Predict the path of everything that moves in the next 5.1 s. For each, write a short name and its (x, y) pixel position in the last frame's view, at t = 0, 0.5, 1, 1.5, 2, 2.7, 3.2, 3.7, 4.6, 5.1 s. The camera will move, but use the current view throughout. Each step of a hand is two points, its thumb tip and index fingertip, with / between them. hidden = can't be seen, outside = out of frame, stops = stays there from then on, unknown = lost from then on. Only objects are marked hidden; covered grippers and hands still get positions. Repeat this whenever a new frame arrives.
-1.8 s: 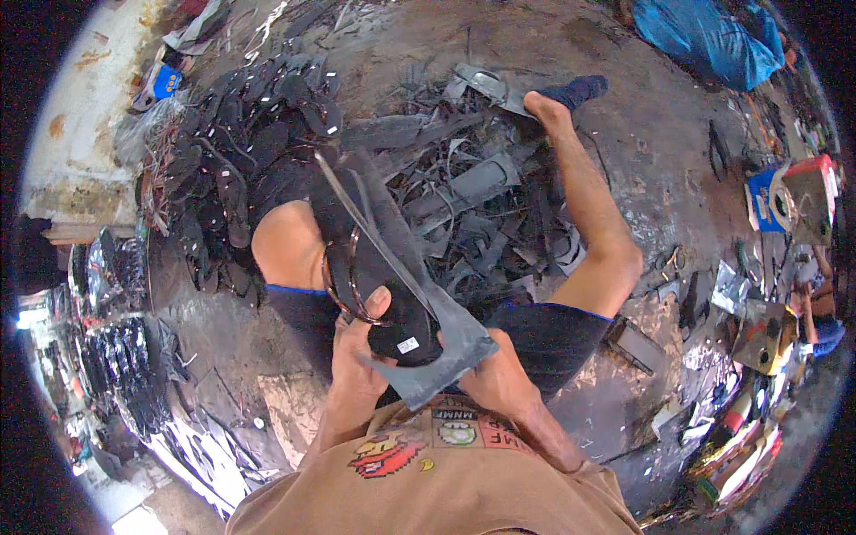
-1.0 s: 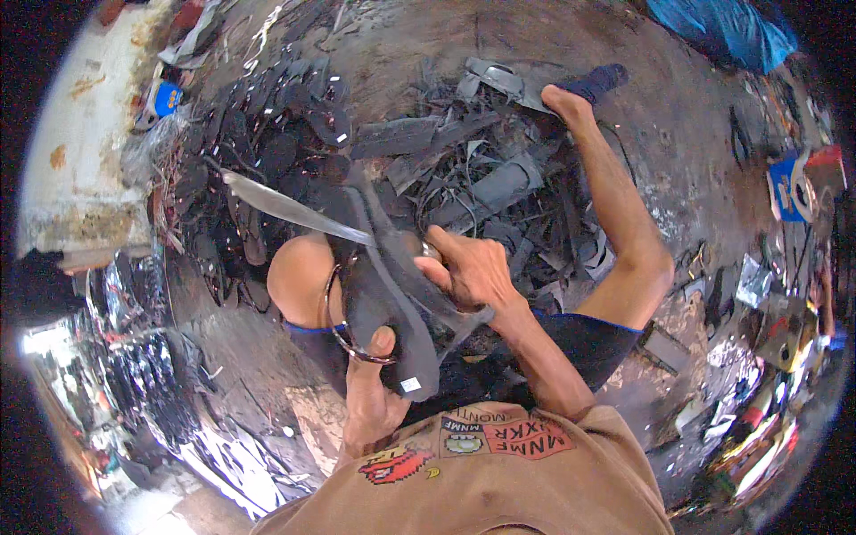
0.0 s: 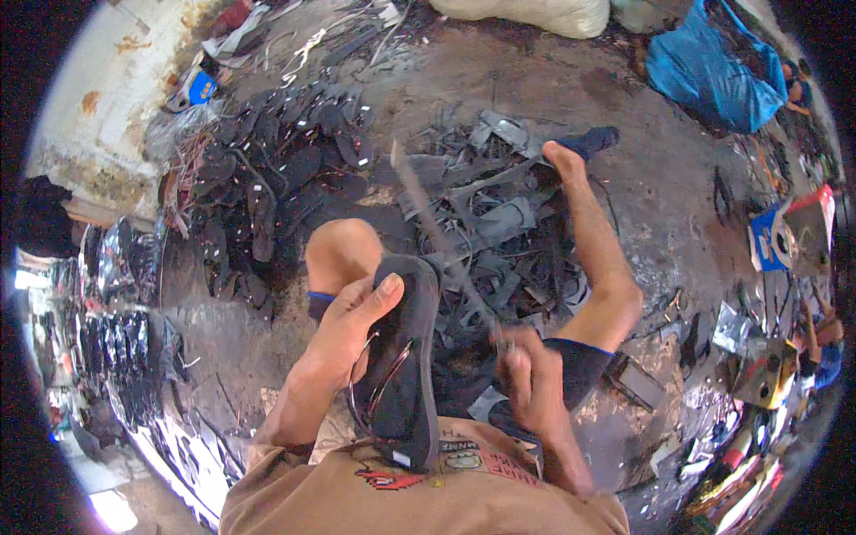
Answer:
black flip-flop: (399, 361) (395, 350) (385, 103) (398, 243) (399, 243) (389, 274) (415, 306) (227, 157) hidden hidden
long knife: (455, 261) (426, 289) (582, 178) (487, 340) (485, 329) (437, 333) (469, 217) (618, 252) (605, 406) (611, 433)
left hand: (391, 279)/(413, 289) (412, 289)/(416, 288) (302, 191)/(315, 182) (407, 258)/(418, 242) (426, 260)/(423, 242) (387, 292)/(397, 287) (418, 331)/(420, 321) (218, 177)/(213, 180) (469, 332)/(498, 293) (501, 293)/(513, 251)
right hand: (511, 348)/(498, 341) (494, 335)/(497, 315) (582, 230)/(556, 237) (513, 406)/(512, 395) (508, 400)/(512, 392) (481, 399)/(484, 398) (474, 235)/(476, 247) (584, 303)/(588, 298) (589, 425)/(585, 425) (590, 450)/(587, 452)

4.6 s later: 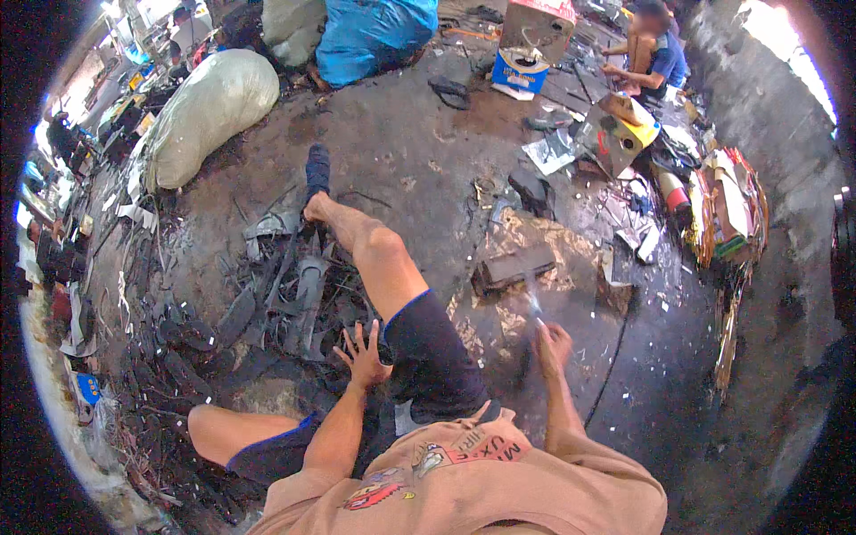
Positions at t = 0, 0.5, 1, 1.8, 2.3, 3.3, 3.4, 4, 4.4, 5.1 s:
long knife: (535, 301) (562, 309) (568, 276) (509, 315) (548, 301) (543, 252) (558, 243) (606, 247) (601, 226) hidden
left hand: (392, 370)/(375, 327) (378, 325)/(353, 292) (365, 306)/(338, 278) (362, 291)/(337, 268) (361, 308)/(338, 287) (344, 291)/(324, 270) (353, 294)/(334, 273) (378, 307)/(363, 283) (362, 305)/(342, 281) (253, 376)/(236, 383)
right hand: (540, 324)/(540, 327) (565, 335)/(565, 339) (562, 308)/(574, 297) (519, 354)/(528, 339) (555, 329)/(553, 333) (543, 301)/(547, 281) (557, 291)/(562, 274) (593, 269)/(608, 250) (536, 279)/(535, 244) (533, 258)/(556, 235)

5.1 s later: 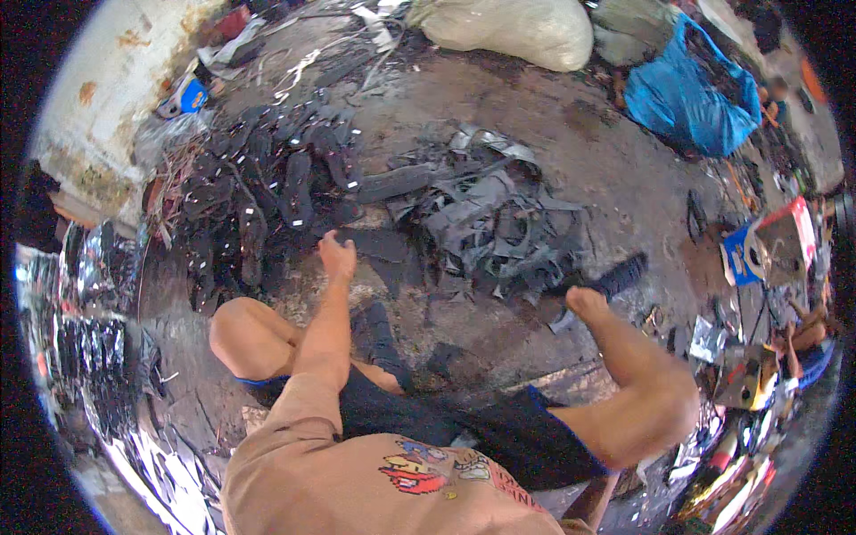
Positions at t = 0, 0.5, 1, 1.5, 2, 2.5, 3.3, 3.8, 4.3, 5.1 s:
short dark rubber slab: (395, 183) (395, 183) (410, 182) (412, 176) (383, 107) (542, 188) (584, 283) (530, 252) hidden hidden
long dark rubber strip: (372, 245) (407, 251) (395, 242) (395, 242) (395, 242) (395, 242) (422, 145) (453, 164) (459, 173) outside
bunch of rubber scraps: (492, 225) (492, 225) (492, 225) (492, 225) (492, 225) (492, 225) (493, 215) (486, 199) (485, 192) (594, 27)
left hand: (349, 240)/(329, 229) (421, 261)/(398, 241) (394, 209)/(408, 175) (383, 194)/(385, 164) (373, 137)/(371, 127) (428, 207)/(439, 193) (417, 156)/(403, 138) (451, 189)/(433, 179) (468, 203)/(451, 193) (573, 22)/(528, 34)
right hand: (624, 396)/(651, 399) (584, 341)/(614, 332) (585, 335)/(613, 325) (599, 348)/(625, 342) (594, 306)/(613, 297) (535, 201)/(546, 192) (573, 300)/(580, 299) (514, 258)/(520, 253) (494, 235)/(477, 240) (587, 93)/(553, 92)

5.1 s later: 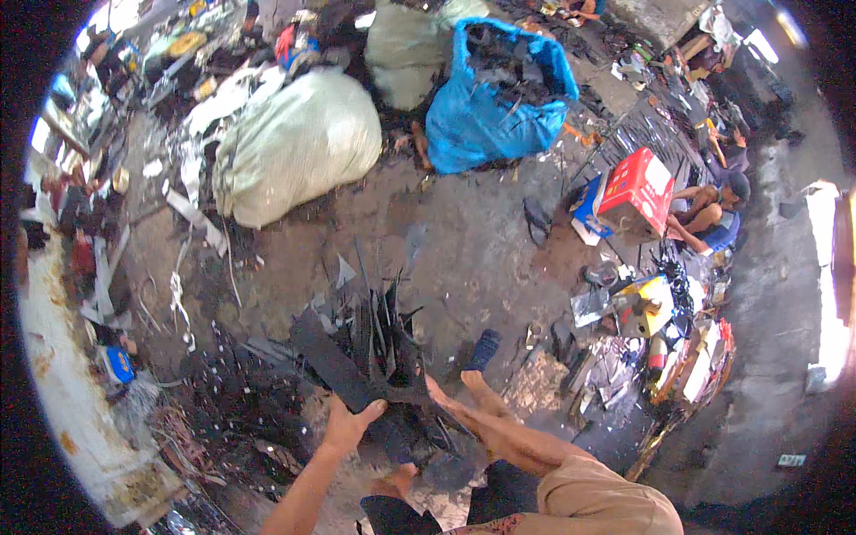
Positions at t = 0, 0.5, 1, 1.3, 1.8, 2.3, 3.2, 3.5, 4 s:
short dark rubber slab: hidden hidden (550, 23) (556, 39) (565, 67) (565, 67) (565, 67) hidden hidden
long dark rubber strip: (345, 374) (499, 104) (516, 40) hidden hidden hidden hidden hidden hidden
bunch of rubber scraps: (388, 361) (543, 126) (541, 29) (513, 57) (520, 57) (520, 57) (520, 57) (520, 57) hidden
blue woven sack: (498, 100) (498, 100) (498, 100) (498, 100) (505, 122) (496, 114) (494, 127) stops
left hand: (383, 405)/(357, 382) (541, 162)/(506, 156) (531, 42)/(522, 57) (499, 102)/(497, 100) (468, 118)/(465, 121) (472, 104)/(461, 103) (429, 108)/(417, 116) (401, 278)/(390, 282) (412, 447)/(399, 462)
right hand: (403, 369)/(385, 370) (546, 153)/(521, 169) (552, 32)/(550, 42) (519, 93)/(532, 80) (575, 111)/(588, 116) (577, 115)/(577, 127) (577, 159)/(575, 165) (573, 243)/(571, 250) (498, 190)/(498, 177)

